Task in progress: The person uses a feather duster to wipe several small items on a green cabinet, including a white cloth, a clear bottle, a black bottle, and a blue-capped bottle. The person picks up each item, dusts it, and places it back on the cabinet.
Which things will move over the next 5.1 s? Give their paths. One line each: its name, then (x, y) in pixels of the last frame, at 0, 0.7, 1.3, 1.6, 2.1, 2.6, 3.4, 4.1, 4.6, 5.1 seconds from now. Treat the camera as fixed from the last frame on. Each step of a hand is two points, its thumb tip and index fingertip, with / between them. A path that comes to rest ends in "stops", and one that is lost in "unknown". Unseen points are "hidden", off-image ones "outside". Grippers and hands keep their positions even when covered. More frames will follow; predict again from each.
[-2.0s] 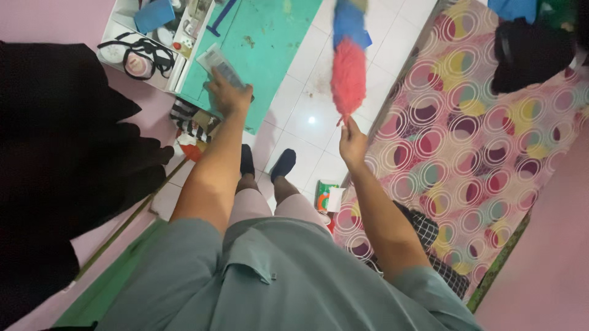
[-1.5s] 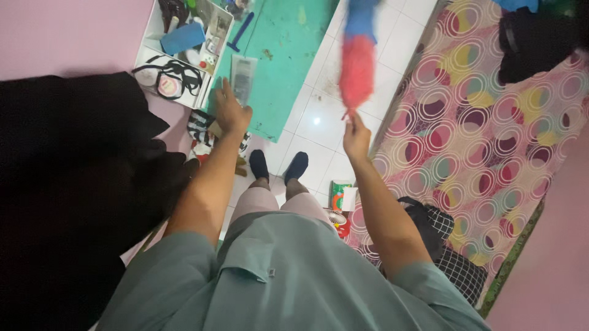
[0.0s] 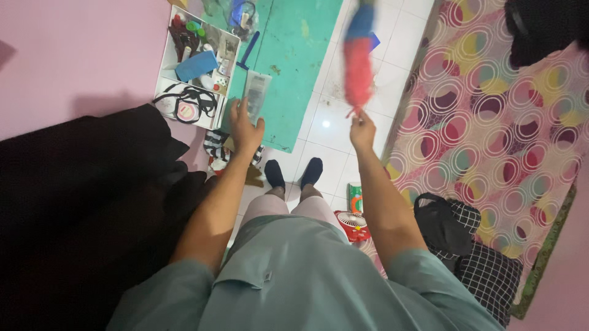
multicolored feather duster: (357, 51) (322, 51) (325, 55) (346, 46) (377, 46) (380, 15) (353, 31) (362, 53) (342, 39) (302, 28)
white cloth: hidden hidden hidden hidden outside outside (344, 78) (335, 109) (327, 118) (294, 104)
left hand: (260, 120)/(245, 97) (259, 115)/(247, 94) (276, 93)/(270, 72) (282, 68)/(273, 45) outside outside (337, 80)/(342, 55) (329, 110)/(334, 102) (321, 116)/(327, 105) (290, 103)/(288, 94)
right hand: (355, 118)/(356, 109) (332, 117)/(332, 107) (342, 123)/(341, 113) (354, 111)/(355, 103) (368, 101)/(364, 97) (365, 55)/(365, 56) (351, 78)/(342, 74) (340, 123)/(341, 113) (343, 113)/(341, 91) (338, 106)/(336, 92)

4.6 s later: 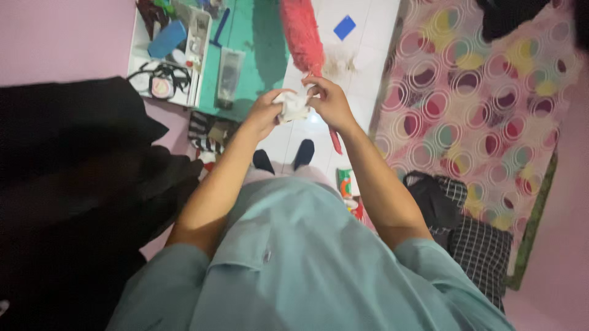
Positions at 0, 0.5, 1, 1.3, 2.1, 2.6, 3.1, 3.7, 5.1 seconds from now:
multicolored feather duster: (298, 20) (263, 13) (311, 2) (261, 8) (297, 38) (265, 28) (300, 6) (347, 19) (352, 6)
white cloth: (292, 106) (259, 94) (257, 92) (261, 94) (254, 93) (252, 92) (246, 85) (252, 76) outside
left hand: (288, 104)/(294, 92) (256, 93)/(253, 83) (253, 92)/(250, 82) (257, 93)/(256, 82) (252, 92)/(249, 80) (249, 94)/(248, 79) (244, 84)/(241, 72) (250, 76)/(248, 63) outside
right hand: (308, 99)/(304, 75) (308, 93)/(305, 79) (332, 90)/(330, 77) (299, 71)/(294, 62) (326, 115)/(325, 107) (301, 110)/(300, 101) (317, 91)/(319, 79) (349, 100)/(353, 87) (340, 74)/(336, 69)

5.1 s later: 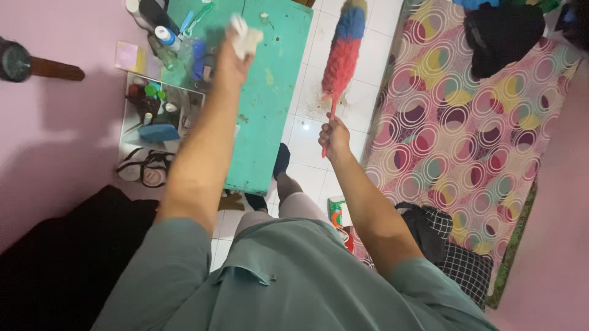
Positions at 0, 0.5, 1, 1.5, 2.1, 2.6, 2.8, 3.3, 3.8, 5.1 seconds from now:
multicolored feather duster: (344, 53) (331, 47) (308, 69) (277, 105) (309, 72) (278, 131) (296, 72) (283, 83) (266, 150) (265, 147)
clear gel tube with black cap: (216, 152) (216, 152) (223, 149) (194, 180) (180, 205) (192, 204) (205, 207) (209, 215) (212, 217) (215, 222)
left hand: (234, 29)/(236, 26) (253, 110)/(240, 93) (238, 147)/(217, 124) (217, 149)/(190, 127) (203, 160)/(176, 146) (206, 163)/(178, 151) (214, 166)/(188, 155) (217, 171)/(191, 162) (217, 173)/(192, 166) (222, 175)/(195, 167)
right hand: (331, 120)/(328, 113) (323, 118)/(319, 115) (317, 145)/(314, 145) (320, 165)/(320, 159) (349, 136)/(346, 127) (352, 155)/(346, 146) (348, 129)/(344, 120) (353, 127)/(348, 117) (341, 148)/(333, 142) (340, 151)/(331, 146)

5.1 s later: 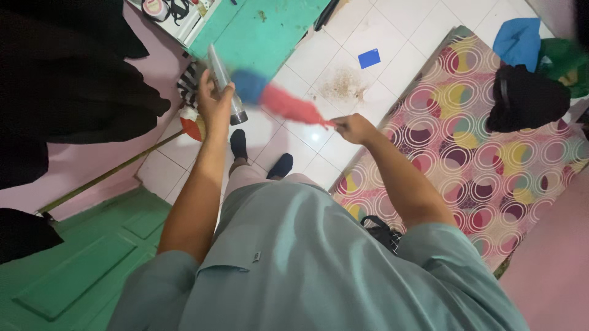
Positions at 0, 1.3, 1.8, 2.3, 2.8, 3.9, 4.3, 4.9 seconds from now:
multicolored feather duster: (273, 98) (278, 87) (344, 15) (304, 36) (266, 85) (372, 26) (373, 60) (389, 82)
clear gel tube with black cap: (225, 84) (231, 85) (233, 88) (228, 89) (236, 82) (284, 46) (330, 73) (346, 99)
left hand: (232, 86)/(209, 69) (237, 90)/(215, 72) (239, 92)/(219, 72) (234, 91)/(214, 72) (242, 87)/(223, 63) (278, 41)/(285, 34) (334, 53)/(344, 63) (370, 78)/(372, 88)
right hand: (338, 129)/(331, 123) (337, 127)/(332, 121) (360, 81)/(358, 73) (352, 95)/(351, 90) (335, 119)/(329, 113) (364, 126)/(361, 125) (355, 124)/(353, 122) (365, 148)/(363, 144)

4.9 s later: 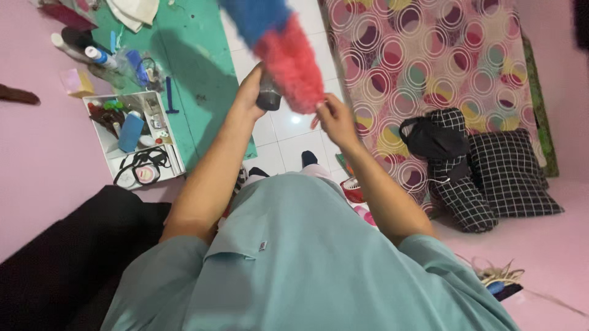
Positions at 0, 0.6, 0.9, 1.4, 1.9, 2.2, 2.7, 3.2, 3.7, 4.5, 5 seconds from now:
multicolored feather duster: (279, 46) (307, 31) (268, 54) (266, 36) outside (260, 27) (262, 35) (294, 1) outside outside outside
clear gel tube with black cap: (269, 92) (263, 73) (269, 102) (271, 87) (266, 57) (264, 79) (262, 82) (264, 42) (257, 38) (263, 51) (281, 57)
left hand: (264, 60)/(275, 63) (275, 90)/(259, 64) (278, 89)/(259, 64) (278, 64)/(264, 49) (259, 53)/(260, 47) (250, 50)/(265, 46) (248, 46)/(268, 44) (279, 60)/(252, 36) (272, 60)/(243, 41) (259, 58)/(260, 55) (265, 67)/(285, 62)
right hand: (319, 105)/(316, 104) (343, 90)/(338, 85) (340, 92)/(337, 85) (336, 76)/(329, 71) (335, 57)/(329, 57) (316, 73)/(310, 68) (326, 81)/(319, 80) (347, 65)/(343, 64) (350, 55)/(346, 50) (352, 43)/(345, 39) (337, 47)/(331, 44)

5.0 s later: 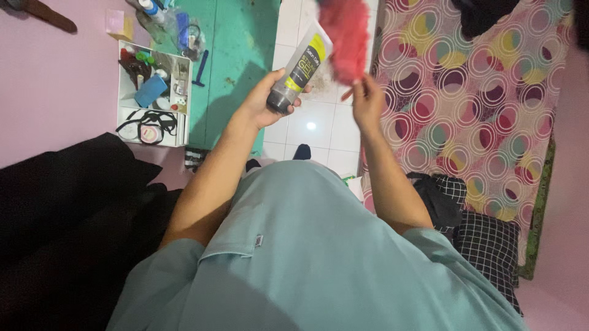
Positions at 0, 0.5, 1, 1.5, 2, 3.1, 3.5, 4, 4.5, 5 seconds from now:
multicolored feather duster: (345, 23) (316, 30) (318, 50) (328, 66) (318, 67) (368, 55) (370, 59) (356, 58) (318, 40) (330, 23)
clear gel tube with black cap: (300, 68) (290, 83) (291, 90) (292, 76) (292, 86) (318, 83) (316, 87) (309, 86) (300, 93) (309, 77)
left hand: (282, 70)/(303, 73) (279, 75)/(297, 84) (285, 76)/(296, 86) (308, 80)/(291, 56) (307, 90)/(291, 70) (302, 81)/(315, 88) (300, 83)/(315, 90) (298, 81)/(307, 90) (296, 69)/(302, 78) (304, 57)/(315, 69)
right hand: (355, 79)/(351, 75) (331, 82)/(328, 72) (328, 99)/(326, 90) (354, 131)/(357, 118) (338, 131)/(334, 121) (362, 110)/(360, 102) (362, 107)/(356, 106) (353, 110)/(351, 112) (331, 133)/(339, 109) (339, 120)/(348, 95)

